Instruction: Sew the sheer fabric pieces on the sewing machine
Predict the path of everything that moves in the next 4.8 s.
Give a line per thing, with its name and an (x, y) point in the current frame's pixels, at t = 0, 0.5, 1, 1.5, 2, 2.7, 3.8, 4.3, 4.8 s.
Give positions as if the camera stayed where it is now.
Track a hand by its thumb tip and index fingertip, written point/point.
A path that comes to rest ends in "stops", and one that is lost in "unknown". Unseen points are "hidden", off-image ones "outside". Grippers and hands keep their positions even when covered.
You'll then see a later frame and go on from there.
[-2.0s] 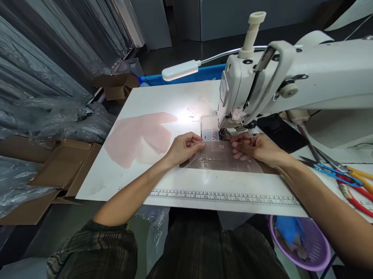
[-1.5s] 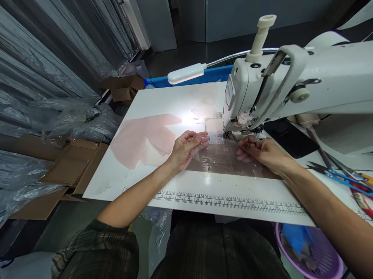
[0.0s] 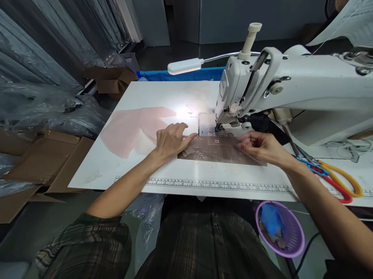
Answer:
sheer pink fabric piece: (216, 150) (201, 151) (203, 152) (198, 151) (203, 152) (199, 151) (200, 151) (204, 156) (205, 150)
left hand: (196, 135)/(188, 132) (198, 149)/(195, 132) (193, 142)/(188, 128) (188, 148)/(187, 130) (202, 168)/(203, 159) (201, 173)/(202, 175) (204, 176)/(206, 178) (208, 153)/(207, 148) (212, 142)/(214, 133)
right hand: (234, 147)/(236, 143) (216, 141)/(209, 138) (219, 146)/(212, 141) (218, 151)/(208, 144) (220, 147)/(212, 141) (224, 150)/(213, 146) (226, 149)/(214, 147) (224, 156)/(212, 154) (225, 149)/(213, 146)

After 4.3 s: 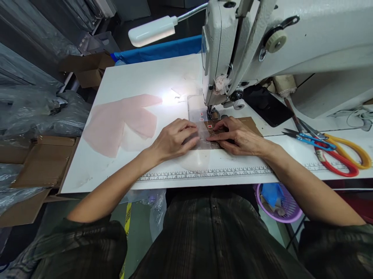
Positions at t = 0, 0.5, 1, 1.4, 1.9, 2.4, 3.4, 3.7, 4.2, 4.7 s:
sheer pink fabric piece: (196, 145) (197, 138) (196, 137) (195, 137) (196, 133) (196, 129) (197, 119) (197, 119) (197, 120) (193, 111)
left hand: (199, 142)/(199, 136) (205, 128)/(207, 118) (204, 128)/(208, 117) (205, 128)/(208, 117) (204, 132)/(205, 131) (204, 133)/(206, 124) (204, 140)/(207, 140) (201, 143)/(206, 143) stops
right hand: (218, 143)/(206, 142) (219, 134)/(206, 133) (219, 135)/(207, 132) (218, 135)/(206, 132) (218, 135)/(206, 130) (218, 135)/(206, 130) (226, 124)/(218, 123) (225, 120)/(219, 123) (220, 132)/(207, 131) (220, 131)/(209, 128)

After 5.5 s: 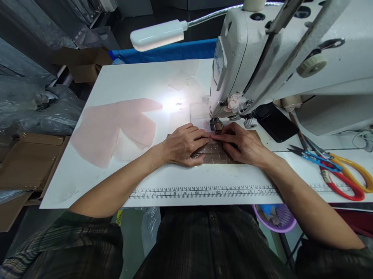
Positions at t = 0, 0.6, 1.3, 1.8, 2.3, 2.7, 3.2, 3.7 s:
sheer pink fabric piece: (195, 118) (194, 114) (192, 106) (189, 97) (179, 76) (175, 78) stops
left hand: (204, 154)/(210, 142) (205, 152)/(210, 136) (207, 149)/(210, 129) (206, 137)/(207, 117) (184, 79)/(184, 84) (152, 97)/(152, 88) (133, 115)/(133, 107) (199, 121)/(196, 121)
right hand: (224, 143)/(211, 138) (224, 143)/(211, 136) (230, 125)/(227, 134) (229, 131)/(227, 132) (228, 133)/(224, 129) (228, 135)/(222, 129) (226, 134)/(221, 129) (229, 132)/(223, 130)

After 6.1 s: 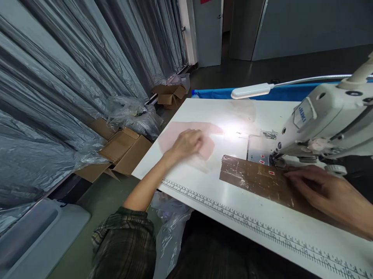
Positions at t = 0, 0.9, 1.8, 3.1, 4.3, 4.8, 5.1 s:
sheer pink fabric piece: (189, 144) (260, 178) (251, 181) (246, 176) (249, 176) (250, 175) (253, 182)
left hand: (201, 142)/(204, 145) (238, 155)/(244, 145) (256, 173)/(246, 151) (253, 200)/(253, 190) (257, 206)/(261, 206) (258, 206)/(262, 207) (265, 191)/(263, 179)
right hand: (287, 185)/(278, 182) (289, 170)/(309, 182) (272, 175)/(265, 176) (280, 185)/(262, 170) (284, 186)/(264, 170) (286, 192)/(264, 181) (283, 192)/(264, 183)

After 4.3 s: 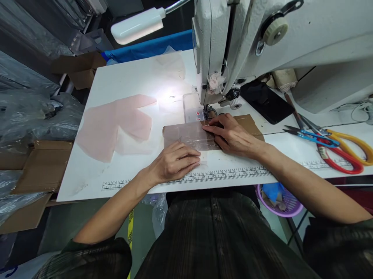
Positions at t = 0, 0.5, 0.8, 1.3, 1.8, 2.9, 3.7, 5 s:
sheer pink fabric piece: (188, 141) (188, 140) (192, 145) (192, 141) (193, 141) (195, 135) (193, 130) (191, 117)
left hand: (198, 164)/(200, 163) (199, 164)/(201, 163) (199, 149)/(197, 138) (202, 128)/(203, 118) (202, 130)/(206, 116) (202, 137)/(203, 129) (201, 126)/(201, 116) (201, 152)/(204, 147)
right hand: (216, 136)/(200, 129) (217, 140)/(202, 139) (216, 142)/(202, 140) (216, 136)/(203, 132) (216, 136)/(202, 131) (215, 136)/(202, 129) (216, 137)/(201, 128) (218, 132)/(206, 131)

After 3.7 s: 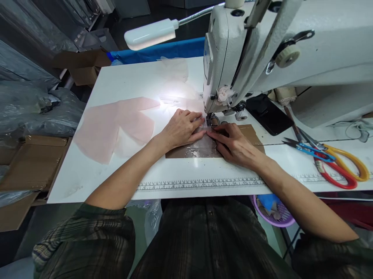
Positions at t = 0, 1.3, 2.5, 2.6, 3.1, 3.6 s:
sheer pink fabric piece: (195, 136) (194, 123) (190, 111) (190, 111) (190, 103) (190, 101)
left hand: (204, 133)/(204, 123) (203, 158)/(205, 154) (203, 147)/(207, 133) (203, 147)/(207, 132) (203, 144)/(207, 126) (203, 142)/(206, 124)
right hand: (218, 144)/(204, 135) (220, 140)/(208, 138) (218, 140)/(207, 134) (217, 140)/(207, 133) (223, 130)/(215, 126) (222, 128)/(228, 132)

